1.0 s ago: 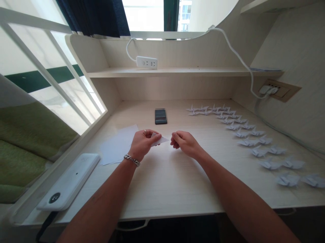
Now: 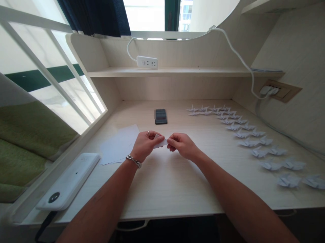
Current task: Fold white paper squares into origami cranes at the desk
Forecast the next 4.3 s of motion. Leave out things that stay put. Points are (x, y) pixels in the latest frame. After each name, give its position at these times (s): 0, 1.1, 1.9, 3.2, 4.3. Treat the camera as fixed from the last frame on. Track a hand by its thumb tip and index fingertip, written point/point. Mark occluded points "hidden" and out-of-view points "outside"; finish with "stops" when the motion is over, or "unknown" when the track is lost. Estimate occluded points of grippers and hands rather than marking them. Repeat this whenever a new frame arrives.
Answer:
folded white origami paper: (162, 142) (164, 146) (161, 140) (162, 139) (171, 145)
left hand: (166, 137)/(164, 138) (169, 138)/(165, 143) (162, 133)/(158, 136) (161, 132)/(158, 135) (166, 140)/(166, 144)
right hand: (167, 140)/(169, 144) (165, 141)/(167, 145) (170, 137)/(170, 142) (173, 137)/(173, 139) (176, 136)/(177, 139)

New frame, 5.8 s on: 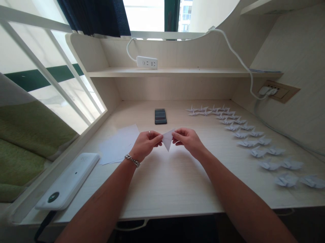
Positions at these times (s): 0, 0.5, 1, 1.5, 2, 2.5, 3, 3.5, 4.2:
folded white origami paper: (168, 139) (165, 135) (162, 133) (162, 133) (161, 134) (162, 133) (166, 138) (169, 138) (173, 136)
left hand: (166, 136)/(164, 140) (169, 141)/(166, 142) (166, 136)/(163, 137) (164, 133)/(161, 127) (164, 133)/(162, 125) (166, 135)/(164, 128) (170, 140)/(169, 133) (169, 142)/(174, 136) (171, 138)/(172, 131)
right hand: (171, 134)/(172, 137) (167, 139)/(167, 140) (168, 137)/(165, 137) (167, 138)/(167, 135) (167, 137)/(167, 135) (168, 136)/(165, 134) (170, 140)/(166, 139) (171, 139)/(167, 139) (171, 139)/(169, 136)

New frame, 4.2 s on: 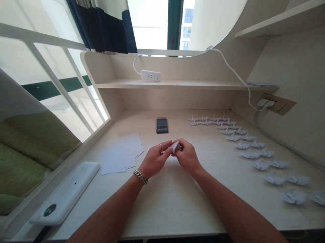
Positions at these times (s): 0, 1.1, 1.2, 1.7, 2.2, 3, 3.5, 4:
folded white origami paper: (175, 146) (174, 151) (175, 152) (175, 152) (174, 153) (171, 149) (169, 145) (170, 145)
left hand: (174, 149)/(175, 141) (171, 149)/(172, 145) (171, 149)/(171, 146) (171, 150)/(169, 149) (171, 151)/(169, 149) (170, 149)/(168, 147) (169, 144)/(166, 144) (172, 148)/(167, 147)
right hand: (174, 149)/(171, 146) (178, 148)/(172, 142) (178, 148)/(171, 143) (172, 150)/(173, 141) (173, 151)/(172, 141) (170, 148)/(173, 141) (173, 142)/(174, 140) (173, 143)/(176, 138)

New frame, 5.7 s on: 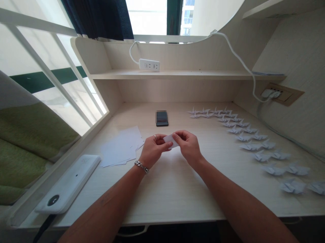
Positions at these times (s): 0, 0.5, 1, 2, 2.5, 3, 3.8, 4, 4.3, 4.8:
left hand: (175, 142)/(170, 140) (175, 143)/(171, 145) (175, 143)/(172, 145) (176, 143)/(173, 147) (174, 142)/(170, 146) (174, 144)/(167, 146) (165, 134)/(163, 139) (171, 140)/(166, 145) (174, 145)/(167, 145) (175, 144)/(171, 147)
right hand: (173, 135)/(173, 136) (175, 131)/(176, 133) (177, 130)/(178, 132) (177, 131)/(177, 133) (171, 137)/(172, 137) (169, 139)/(172, 139) (168, 143)/(171, 138) (169, 141)/(171, 137) (170, 141)/(173, 135) (171, 137)/(173, 133)

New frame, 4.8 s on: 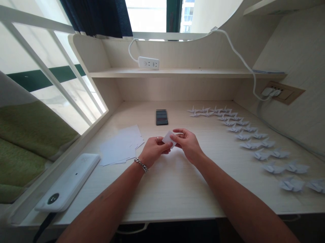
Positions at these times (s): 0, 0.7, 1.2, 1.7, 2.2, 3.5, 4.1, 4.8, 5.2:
folded white origami paper: (170, 139) (167, 135) (166, 135) (166, 138) (167, 142) (174, 133) (168, 143) stops
left hand: (175, 143)/(171, 146) (172, 139)/(169, 140) (172, 139)/(168, 141) (169, 137)/(166, 139) (168, 135)/(165, 138) (170, 140)/(165, 133) (169, 137)/(165, 141) (173, 139)/(168, 142) (173, 139)/(167, 142)
right hand: (170, 135)/(173, 132) (171, 136)/(175, 131) (182, 128)/(188, 126) (166, 140)/(172, 145) (169, 137)/(171, 140) (177, 128)/(179, 137) (170, 135)/(172, 139) stops

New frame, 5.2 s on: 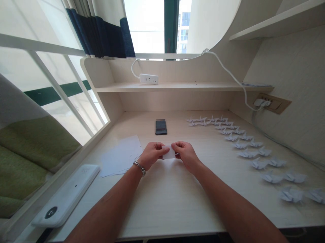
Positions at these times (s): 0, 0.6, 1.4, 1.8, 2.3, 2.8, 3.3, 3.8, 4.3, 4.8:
folded white origami paper: (169, 152) (168, 151) (167, 154) (166, 155) (166, 157) (166, 156) (165, 156) (166, 158) stops
left hand: (172, 149)/(167, 152) (166, 144)/(163, 149) (168, 152)/(166, 150) (168, 153)/(166, 152) (166, 153)/(166, 150) (167, 153)/(167, 151) (165, 152)/(165, 151) (167, 154)/(166, 152) stops
right hand: (171, 143)/(173, 148) (170, 146)/(171, 148) (167, 150)/(169, 152) (167, 153)/(168, 153) (167, 153)/(168, 151) (167, 152)/(168, 151) (169, 154)/(168, 150) (168, 153)/(167, 152) stops

